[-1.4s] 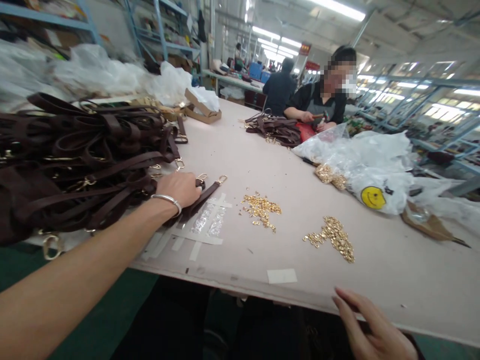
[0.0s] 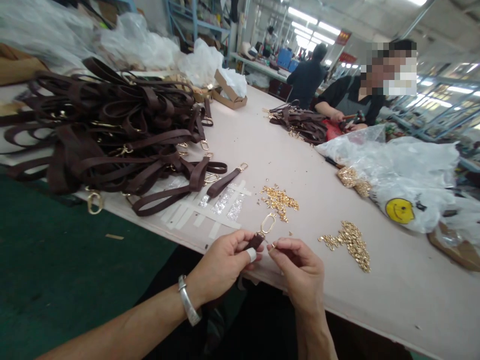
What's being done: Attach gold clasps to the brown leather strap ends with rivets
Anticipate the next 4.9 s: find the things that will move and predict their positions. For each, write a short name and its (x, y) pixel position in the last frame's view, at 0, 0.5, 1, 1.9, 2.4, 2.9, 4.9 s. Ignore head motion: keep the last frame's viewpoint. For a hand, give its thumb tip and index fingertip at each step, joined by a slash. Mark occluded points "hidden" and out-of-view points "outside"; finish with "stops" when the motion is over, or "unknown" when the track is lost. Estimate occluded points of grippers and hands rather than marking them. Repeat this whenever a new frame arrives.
brown leather strap with gold clasp: (254, 243) (255, 248) (258, 251) (260, 264) (247, 258) (250, 251) (275, 288)
small gold rivet: (273, 244) (260, 255) hidden hidden hidden hidden hidden
left hand: (260, 254)/(265, 247) (262, 257)/(271, 249) (259, 262)/(268, 251) (252, 274)/(263, 256) (248, 266)/(253, 249) (253, 264)/(256, 255) unknown
right hand: (272, 251)/(277, 248) (264, 258)/(262, 255) (261, 261)/(260, 260) (267, 266)/(275, 266) (323, 240)/(314, 233) (296, 244)/(295, 239) (263, 302)/(263, 279)

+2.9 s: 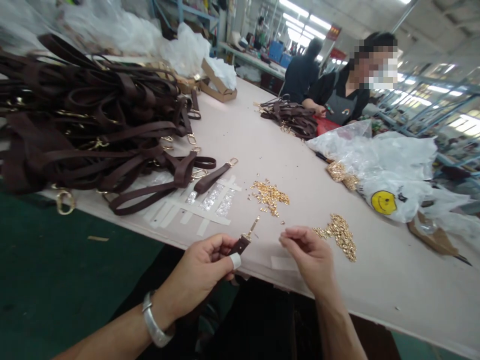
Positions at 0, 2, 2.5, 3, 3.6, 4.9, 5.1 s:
brown leather strap with gold clasp: (239, 247) (257, 279) hidden hidden hidden hidden hidden
brown leather strap with gold clasp: (212, 178) (212, 178) (212, 178) (219, 172) (213, 231) (248, 246) (246, 248)
right hand: (286, 237)/(285, 233) (251, 297)/(252, 274) unknown

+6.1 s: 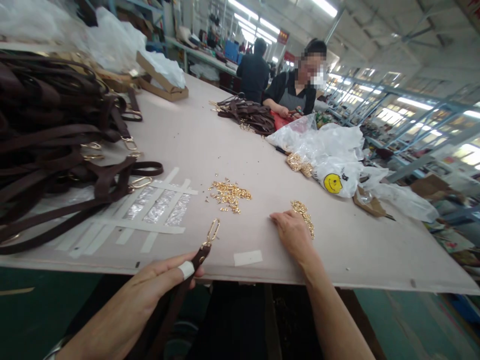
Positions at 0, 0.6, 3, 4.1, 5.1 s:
brown leather strap with gold clasp: (191, 274) (192, 255) hidden hidden hidden
brown leather strap with gold clasp: (109, 182) (109, 182) (107, 176) (153, 305) (201, 266)
right hand: (277, 220)/(270, 218) (223, 259)/(223, 256) unknown

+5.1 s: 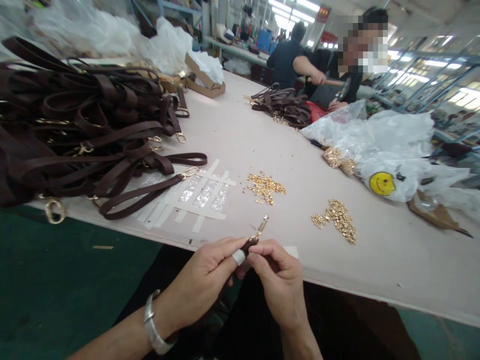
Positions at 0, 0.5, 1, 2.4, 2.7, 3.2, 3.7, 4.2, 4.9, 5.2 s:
brown leather strap with gold clasp: (245, 250) (243, 250) (237, 248) (244, 249) (244, 252) (242, 252) (244, 253) (251, 256) (256, 262) (250, 261)
left hand: (248, 253)/(260, 250) (247, 255)/(250, 243) (248, 260)/(247, 245) (249, 256)/(260, 251) (251, 257)/(260, 251) (249, 257)/(259, 251) (250, 259)/(254, 249) (257, 263)/(263, 257) (259, 268)/(264, 270) (252, 266)/(259, 267)
right hand: (251, 255)/(250, 256) (278, 243)/(280, 240) (323, 227)/(317, 221) (262, 252)/(256, 252) (262, 255)/(258, 258) (262, 256)/(256, 261) (262, 256)/(258, 257) (263, 259)/(270, 258) (261, 272)/(262, 255) (258, 271)/(259, 258)

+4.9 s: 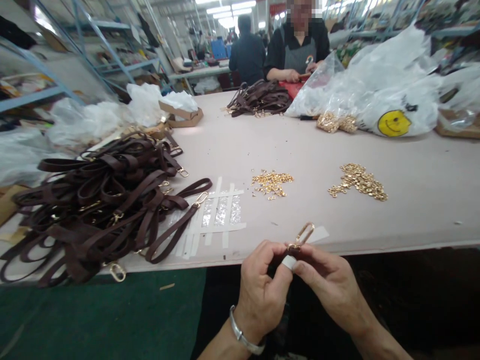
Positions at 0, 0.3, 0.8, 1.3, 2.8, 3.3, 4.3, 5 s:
brown leather strap with gold clasp: (283, 256) (278, 257) (394, 283) hidden hidden hidden hidden hidden
brown leather strap with gold clasp: (174, 231) (174, 231) (174, 231) (168, 223) (240, 280) (244, 284) (266, 272) (257, 267)
left hand: (288, 260)/(293, 260) (282, 261)/(289, 259) (226, 218)/(226, 201) (193, 207)/(194, 208) (254, 233)/(266, 233) (257, 237)/(273, 242) (286, 251)/(278, 250) (273, 244)/(272, 241)
right hand: (291, 264)/(286, 248) (289, 263)/(286, 251) (388, 262)/(382, 249) (350, 256)/(340, 243) (261, 242)/(260, 242) (264, 245)/(263, 245) (335, 195)/(329, 193) (317, 209)/(316, 206)

